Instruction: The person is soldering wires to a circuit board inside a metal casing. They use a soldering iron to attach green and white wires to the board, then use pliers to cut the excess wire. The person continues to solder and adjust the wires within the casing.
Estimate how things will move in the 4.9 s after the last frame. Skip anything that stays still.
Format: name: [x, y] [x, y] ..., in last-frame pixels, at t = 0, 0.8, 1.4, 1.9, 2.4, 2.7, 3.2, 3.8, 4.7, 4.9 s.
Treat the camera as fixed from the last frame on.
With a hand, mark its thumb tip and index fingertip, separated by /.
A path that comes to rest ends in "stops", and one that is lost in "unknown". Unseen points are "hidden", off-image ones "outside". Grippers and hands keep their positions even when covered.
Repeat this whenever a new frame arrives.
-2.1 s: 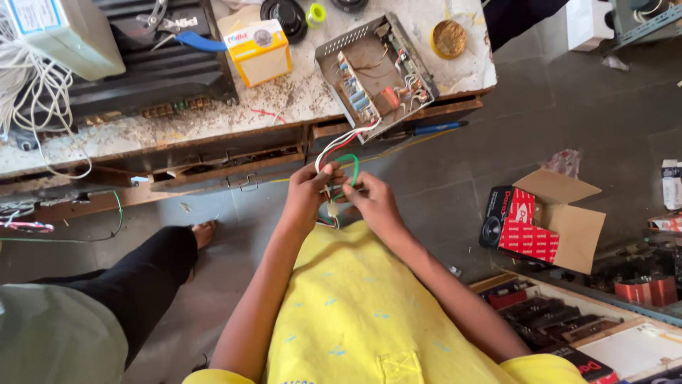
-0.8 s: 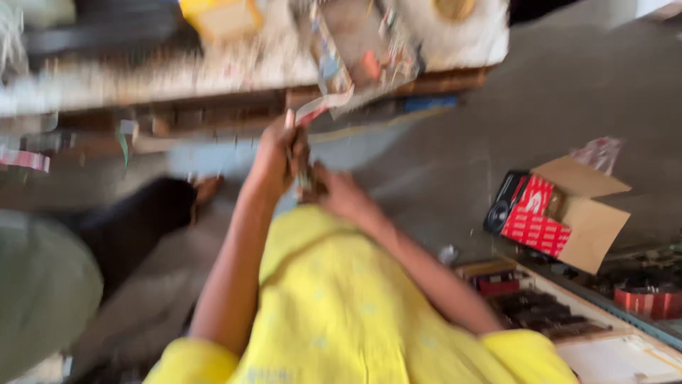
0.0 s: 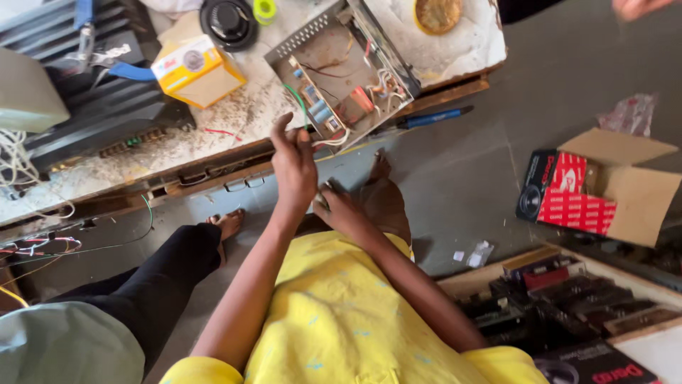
open metal casing with circuit board: [341, 73] [341, 73] [338, 70] [337, 69] [328, 63] stops
green wire: [297, 102] [335, 136] [349, 133] [350, 133] [352, 134] [353, 134] [342, 137] [324, 147] [340, 138] [329, 139]
left hand: [306, 125]/[290, 109] [312, 162]/[320, 146] [319, 150]/[314, 146] [311, 113]/[303, 117] [284, 112]/[286, 119] [313, 152]/[319, 157] [319, 168]/[312, 160] [318, 160]/[306, 156] [323, 148]/[312, 149] [323, 146]/[311, 147]
right hand: [305, 197]/[313, 187] [312, 173]/[322, 172] [323, 170]/[332, 151] [346, 119]/[348, 103] [363, 110]/[362, 91] [368, 123]/[369, 113] [362, 106]/[350, 100] [331, 108]/[332, 104] [362, 106]/[357, 105] [339, 102]/[336, 97]

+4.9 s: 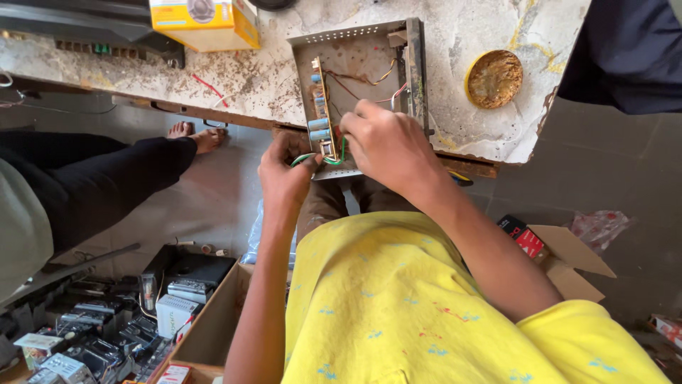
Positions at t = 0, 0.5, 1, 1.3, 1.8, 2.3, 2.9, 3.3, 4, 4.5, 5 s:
green wire: [325, 160] [322, 158] [346, 159] [288, 167] [261, 152] [236, 139] [263, 173] [254, 196] [252, 197] [240, 206] [263, 153]
blue-handled cutting pliers: outside outside outside outside outside [138, 334] [273, 191] [272, 200] [259, 206] [253, 213] [373, 85]
left hand: [318, 157]/[306, 152] [316, 154]/[302, 148] [344, 165]/[342, 155] [313, 159]/[307, 150] [279, 158]/[290, 132] [226, 130]/[229, 132] [252, 176]/[252, 176] [254, 194]/[257, 192] [243, 196]/[248, 191] [247, 219]/[235, 195] [282, 160]/[266, 158]
right hand: [351, 137]/[350, 131] [348, 137]/[347, 130] [355, 161]/[355, 151] [301, 131]/[301, 117] outside [100, 362]/[106, 311] [274, 212]/[282, 185] [267, 223]/[267, 199] [275, 227]/[271, 196] [274, 228]/[271, 199] [377, 90]/[378, 51]

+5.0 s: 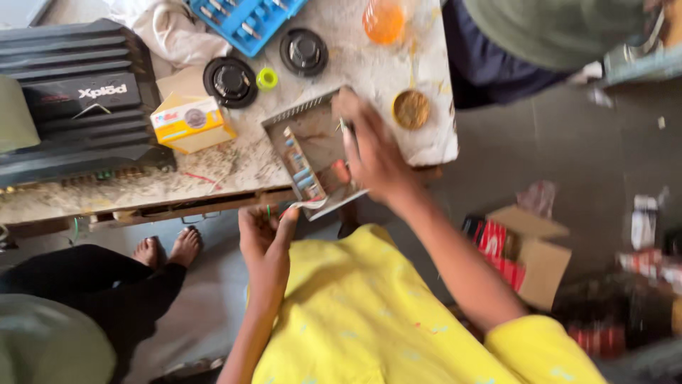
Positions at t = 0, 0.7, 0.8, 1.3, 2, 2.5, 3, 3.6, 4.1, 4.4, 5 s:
open metal casing with circuit board: [318, 149] [318, 149] [318, 149] [318, 149] [318, 149] [331, 138] [312, 149] [304, 153] stops
green wire: [270, 211] [304, 215] [309, 205] [310, 202] [310, 201] [264, 199] [279, 177] [269, 174] stops
blue-handled cutting pliers: [347, 126] [364, 64] stops
round yellow flux tin: [410, 110] [415, 101] [422, 92] [340, 203] [403, 107] [421, 91] stops
blue soldering iron: [399, 188] [399, 188] [399, 188] [399, 188] [399, 188] [399, 188] [399, 188] [399, 188] [394, 188] [394, 187] [476, 165]
left hand: [288, 211]/[273, 214] [304, 223]/[300, 222] [311, 214]/[307, 215] [314, 208]/[309, 212] [313, 208]/[308, 208] [270, 204]/[271, 208] [275, 186]/[273, 186] [270, 180]/[268, 187] stops
right hand: [347, 132]/[340, 106] [398, 117]/[427, 70] [394, 120]/[423, 75] [338, 223]/[342, 180] [381, 129]/[408, 88] [383, 179]/[371, 162] [332, 206]/[328, 198] [376, 215]/[375, 216] [390, 186]/[382, 186] [391, 183]/[386, 179] [500, 165]/[498, 163]

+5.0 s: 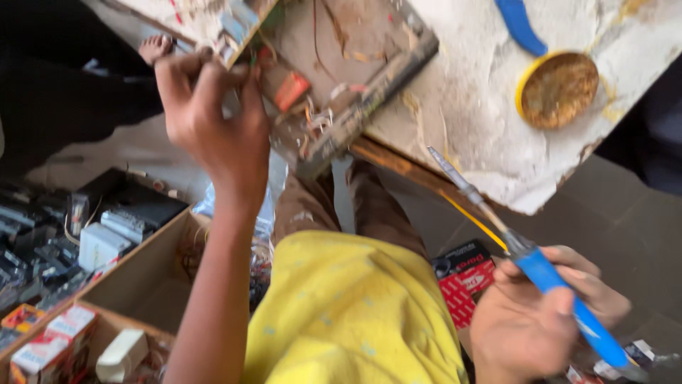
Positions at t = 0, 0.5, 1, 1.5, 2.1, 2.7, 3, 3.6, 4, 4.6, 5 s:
green wire: [254, 60] [255, 63] [253, 68] [184, 50] [182, 64] [247, 88] [239, 85] [223, 75] [226, 74] [236, 74] [245, 71]
blue soldering iron: [527, 256] [485, 215] [576, 153] outside outside [611, 85] [614, 266] [486, 187] [482, 183] [497, 184] [501, 185]
lime green solder spool: hidden hidden outside outside outside [447, 26] stops
left hand: [251, 73]/[238, 87] [255, 75]/[243, 87] [252, 81]/[239, 88] [248, 79]/[232, 72] [253, 99]/[240, 91] [249, 99]/[235, 96] [238, 93]/[225, 96] [222, 86]/[211, 94] [225, 83]/[213, 92] [235, 84]/[219, 85] [239, 82]/[225, 80]
right hand: [560, 297]/[560, 284] [525, 248]/[517, 242] [669, 181]/[612, 182] outside outside [504, 137]/[546, 110] outside [547, 205]/[525, 208] [542, 201]/[519, 205] [563, 192]/[537, 201] [595, 182]/[552, 202]

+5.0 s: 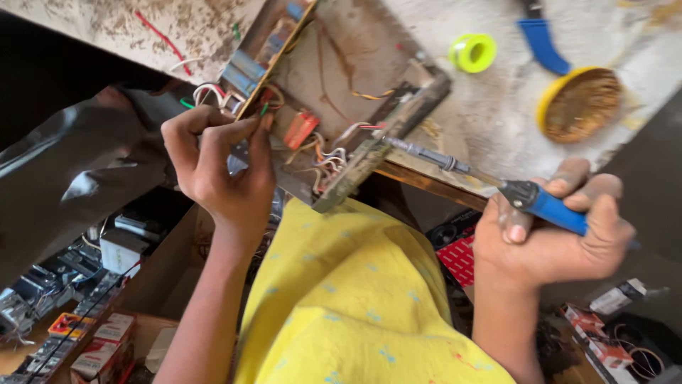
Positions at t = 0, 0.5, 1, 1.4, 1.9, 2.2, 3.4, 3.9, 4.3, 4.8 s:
blue soldering iron: [522, 196] [501, 189] [491, 181] [488, 178] [489, 177] [492, 177] [492, 170] [479, 169] [475, 168] [425, 156]
left hand: [258, 119]/[246, 125] [259, 116]/[248, 122] [263, 115]/[248, 127] [266, 115]/[252, 119] [263, 117]/[254, 116] [265, 116]/[256, 120] [262, 121]/[256, 120] [266, 123]/[260, 121] [267, 124]/[257, 118] [263, 120]/[252, 117]
right hand: [617, 200]/[574, 217] [586, 194]/[547, 215] [574, 185]/[535, 208] [570, 183]/[532, 203] [575, 184]/[535, 206] [572, 179]/[535, 204] [574, 171]/[532, 196] [561, 170]/[523, 195] [556, 170]/[519, 195] [515, 159]/[471, 179]

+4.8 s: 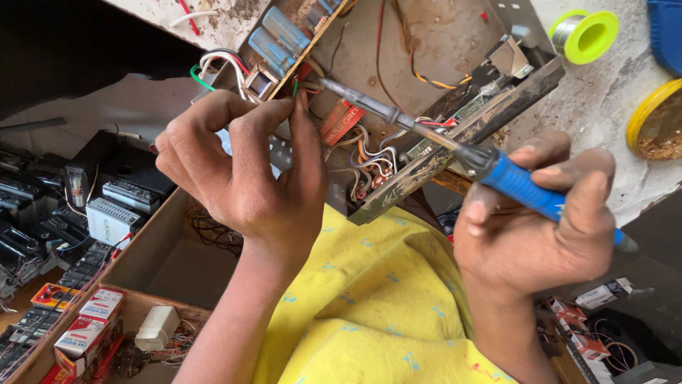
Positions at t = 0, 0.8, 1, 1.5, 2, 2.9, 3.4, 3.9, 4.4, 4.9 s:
green wire: [294, 87] [296, 87] [295, 88] [292, 86] [288, 86] [284, 88] [283, 87] [278, 90] [266, 85] [264, 85]
blue soldering iron: [485, 165] [466, 156] [466, 152] [460, 150] [454, 151] [445, 170] [476, 184] [592, 267] [610, 227] [596, 212]
left hand: [291, 107]/[280, 103] [296, 99]/[281, 105] [294, 100]/[280, 103] [290, 98]/[279, 102] [286, 98]/[276, 114] [278, 99]/[274, 123] [279, 102]/[273, 121] [273, 113]/[269, 123] [262, 116]/[255, 122] [261, 120]/[256, 124]
right hand: [614, 186]/[542, 201] [587, 178]/[529, 194] [586, 174]/[528, 191] [575, 168]/[523, 187] [574, 167]/[518, 188] [576, 191]/[503, 199] [599, 220]/[533, 217] [603, 276]/[602, 303] outside/[644, 264] outside/[630, 247]

